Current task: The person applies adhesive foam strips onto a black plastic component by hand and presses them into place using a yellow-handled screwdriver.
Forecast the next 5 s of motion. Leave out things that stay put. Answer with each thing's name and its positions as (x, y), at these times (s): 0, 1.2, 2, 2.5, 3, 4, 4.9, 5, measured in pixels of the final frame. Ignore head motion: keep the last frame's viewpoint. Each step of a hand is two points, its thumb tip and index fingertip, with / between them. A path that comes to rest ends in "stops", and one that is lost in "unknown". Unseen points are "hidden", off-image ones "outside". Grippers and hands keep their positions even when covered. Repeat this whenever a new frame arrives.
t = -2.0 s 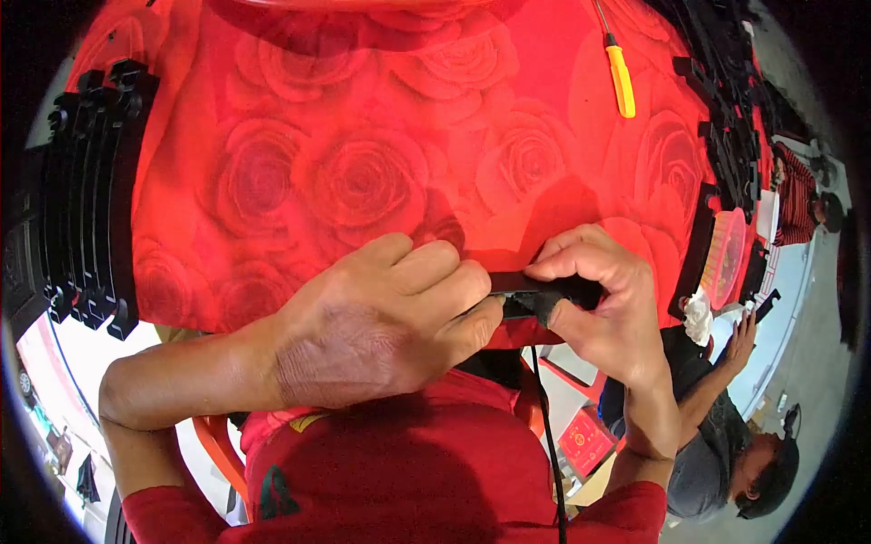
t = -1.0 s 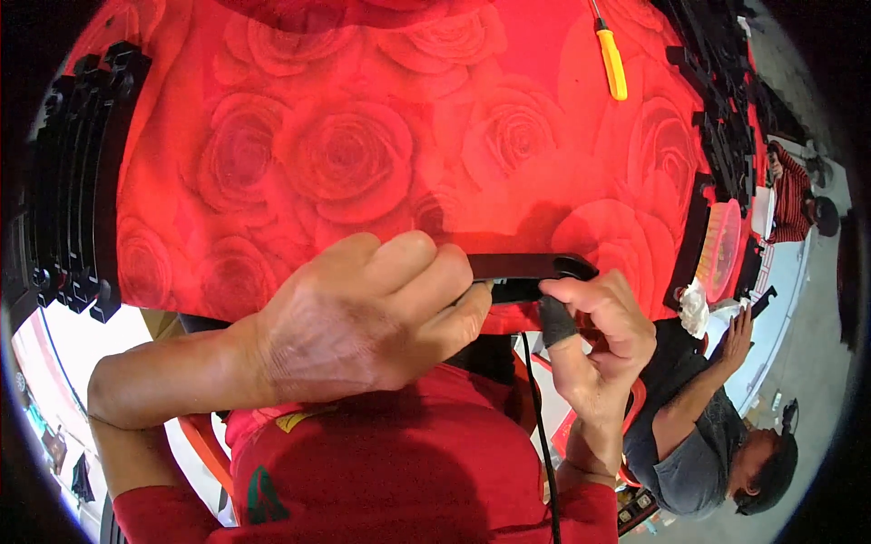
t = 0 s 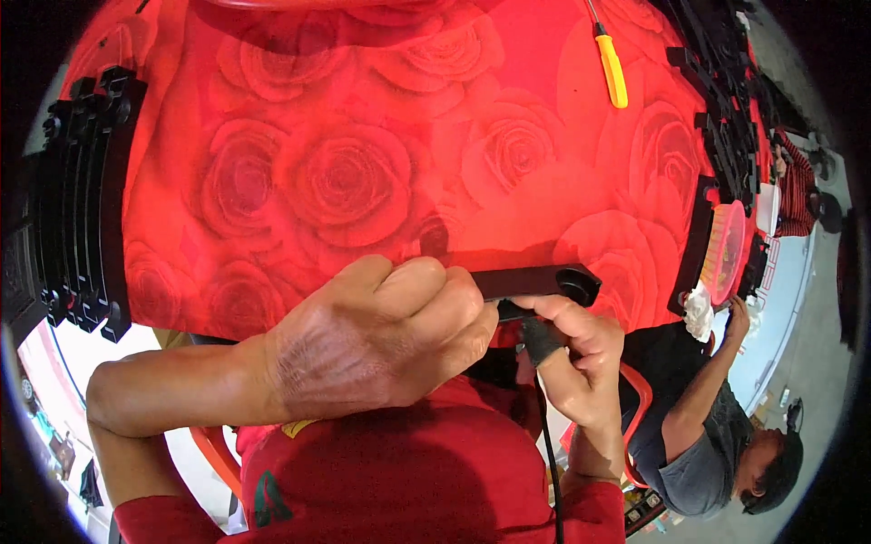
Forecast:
long black plastic component: (501, 284) (505, 287) (508, 273) (510, 269) (504, 262) (512, 263) (502, 308) (502, 309)
left hand: (432, 339)/(479, 314) (422, 313)/(457, 275) (455, 318)/(461, 278) (467, 308)/(453, 275) (473, 297)/(449, 270) (477, 292)/(451, 275) (471, 330)/(437, 304) (478, 338)/(444, 311)
right hand: (528, 342)/(510, 309) (525, 320)/(520, 306) (529, 304)/(530, 287) (528, 300)/(532, 295) (536, 290)/(532, 273) (542, 296)/(552, 210) (523, 326)/(533, 281) (522, 331)/(533, 284)

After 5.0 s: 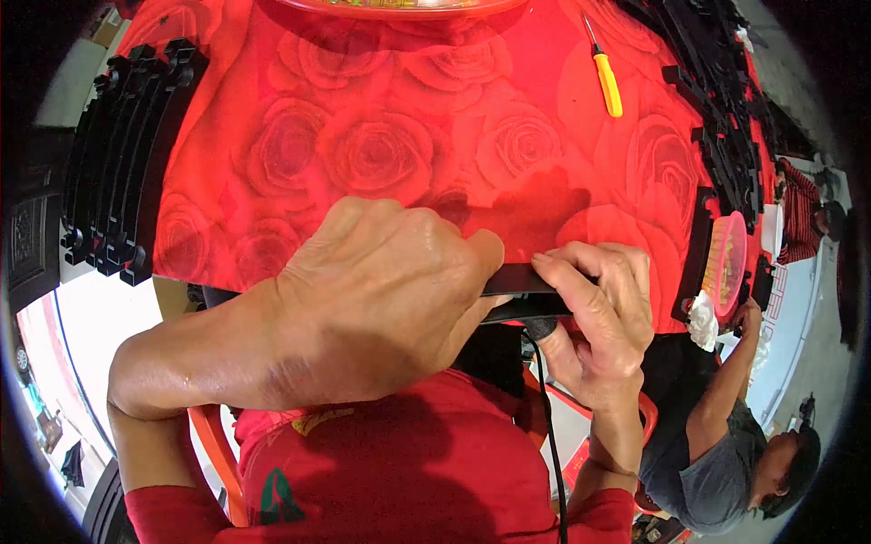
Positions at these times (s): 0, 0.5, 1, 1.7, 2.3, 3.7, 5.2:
long black plastic component: (510, 282) (508, 265) (513, 255) (514, 235) (518, 230) (517, 230) (505, 223)
yellow-handled screwdriver: (603, 67) (603, 67) (603, 67) (657, 189) (574, 255) (590, 275) (584, 97)
left hand: (488, 307)/(457, 277) (470, 284)/(447, 255) (484, 269)/(449, 244) (492, 250)/(463, 219) (491, 252)/(464, 222) (478, 253)/(466, 225) (463, 249)/(442, 222)
right hand: (529, 311)/(538, 257) (545, 304)/(539, 242) (552, 269)/(538, 229) (678, 181)/(673, 156) (583, 266)/(585, 249) (551, 293)/(564, 265) (538, 267)/(533, 238)

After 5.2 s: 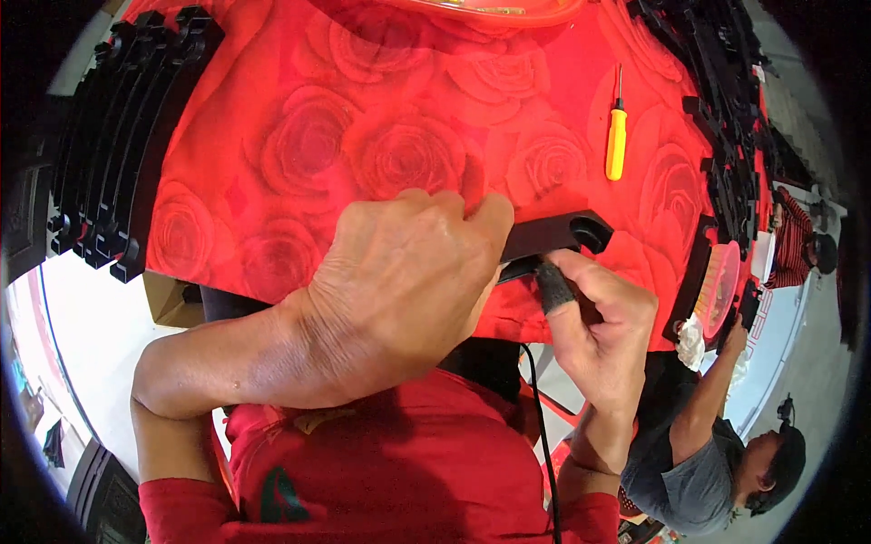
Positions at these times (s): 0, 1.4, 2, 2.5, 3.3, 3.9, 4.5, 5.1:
long black plastic component: (525, 242) (537, 251) (546, 248) (555, 237) (541, 220) stops
yellow-handled screwdriver: (618, 125) (618, 125) (618, 125) (615, 119) (587, 245) (587, 242) (594, 253) (596, 239)
left hand: (480, 265)/(464, 237) (493, 265)/(482, 232) (486, 260)/(489, 222) (498, 237)/(505, 206) (487, 238)/(493, 209) (492, 240)/(496, 210) (502, 241)/(500, 208) (493, 235)/(500, 205)
right hand: (551, 287)/(550, 259) (563, 279)/(555, 239) (555, 279)/(551, 240) (607, 130)/(622, 134) (572, 260)/(566, 263) (618, 242)/(573, 264) (575, 251)/(573, 264) (632, 223)/(576, 259)

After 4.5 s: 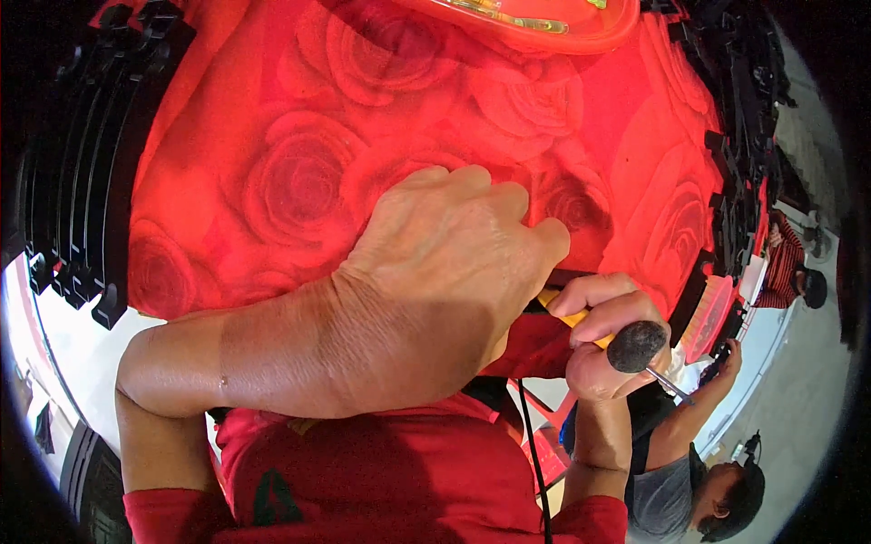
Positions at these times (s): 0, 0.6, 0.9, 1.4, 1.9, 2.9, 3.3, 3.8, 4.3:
long black plastic component: (562, 279) (560, 276) (564, 276) (559, 276) (563, 278) (561, 321) (564, 319) (564, 297) (561, 295)
yellow-handled screwdriver: (604, 339) (610, 331) (610, 336) (595, 334) (610, 336) (652, 190) (623, 136) stops
left hand: (511, 293)/(515, 265) (501, 283)/(513, 256) (508, 283)/(514, 256) (505, 282)/(513, 255) (504, 283)/(513, 256) (488, 316)/(515, 293) (489, 331)/(534, 281) (519, 326)/(539, 289) (513, 335)/(539, 288)
right hand: (583, 315)/(578, 324) (645, 304)/(581, 317) (632, 309)/(580, 316) (623, 304)/(574, 315) (650, 314)/(584, 323) (652, 126)/(662, 151) (709, 242)/(698, 234) (559, 349)/(566, 318) (554, 349)/(570, 326)

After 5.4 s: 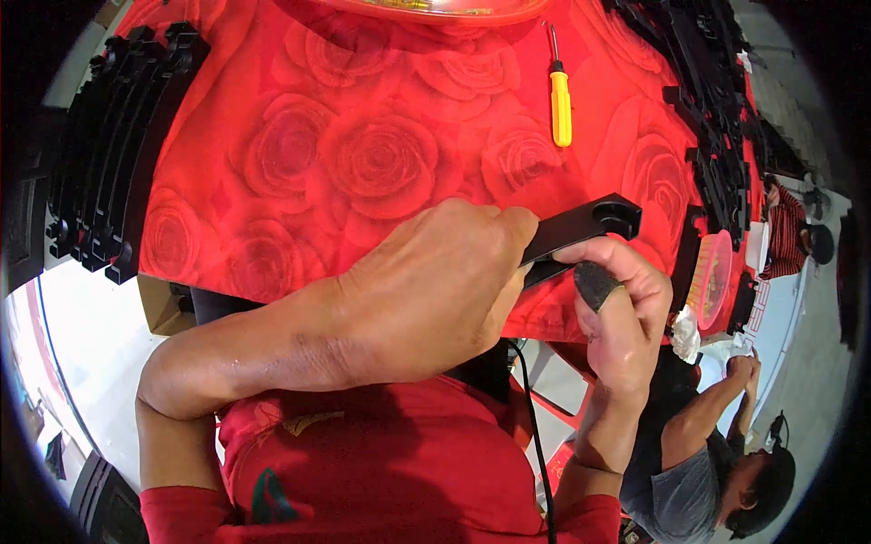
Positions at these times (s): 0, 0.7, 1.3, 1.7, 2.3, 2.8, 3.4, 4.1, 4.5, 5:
long black plastic component: (544, 241) (541, 242) (522, 229) (477, 246) (492, 243) (492, 247) stops
left hand: (493, 274)/(512, 249) (492, 276)/(507, 254) (462, 279)/(490, 209) (419, 322)/(449, 284) (432, 319)/(465, 271) (436, 318)/(475, 270) (432, 313)/(487, 266) (424, 319)/(482, 268) (428, 313)/(476, 269) (429, 312)/(475, 272)
right hand: (582, 278)/(557, 256) (557, 286)/(551, 259) (521, 266)/(521, 256) (528, 257)/(524, 243) (534, 279)/(531, 249) (543, 276)/(538, 254) (543, 280)/(530, 250) (571, 266)/(557, 222) (555, 254)/(540, 217) (552, 249)/(542, 224)

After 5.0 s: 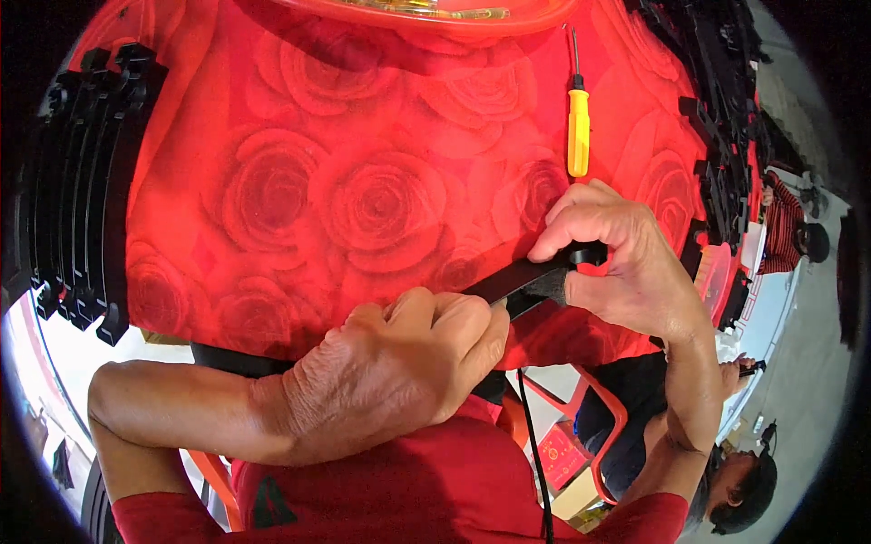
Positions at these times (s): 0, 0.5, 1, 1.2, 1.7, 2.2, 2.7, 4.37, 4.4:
long black plastic component: (502, 284) (501, 308) (503, 312) (498, 311) (497, 307) (524, 327) (512, 301) (430, 363) (430, 363)
left hand: (434, 349)/(481, 308) (426, 368)/(467, 332) (434, 362)/(484, 336) (429, 365)/(475, 341) (442, 363)/(482, 341) (468, 377)/(473, 344) (483, 350)/(472, 322) (202, 395)/(210, 388) (201, 390)/(209, 386)
right hand: (559, 282)/(552, 259) (546, 319)/(539, 298) (547, 321)/(542, 299) (542, 329)/(538, 309) (526, 350)/(529, 316) (547, 372)/(556, 349) (548, 349)/(555, 327) (515, 404)/(497, 416) (515, 401)/(497, 413)

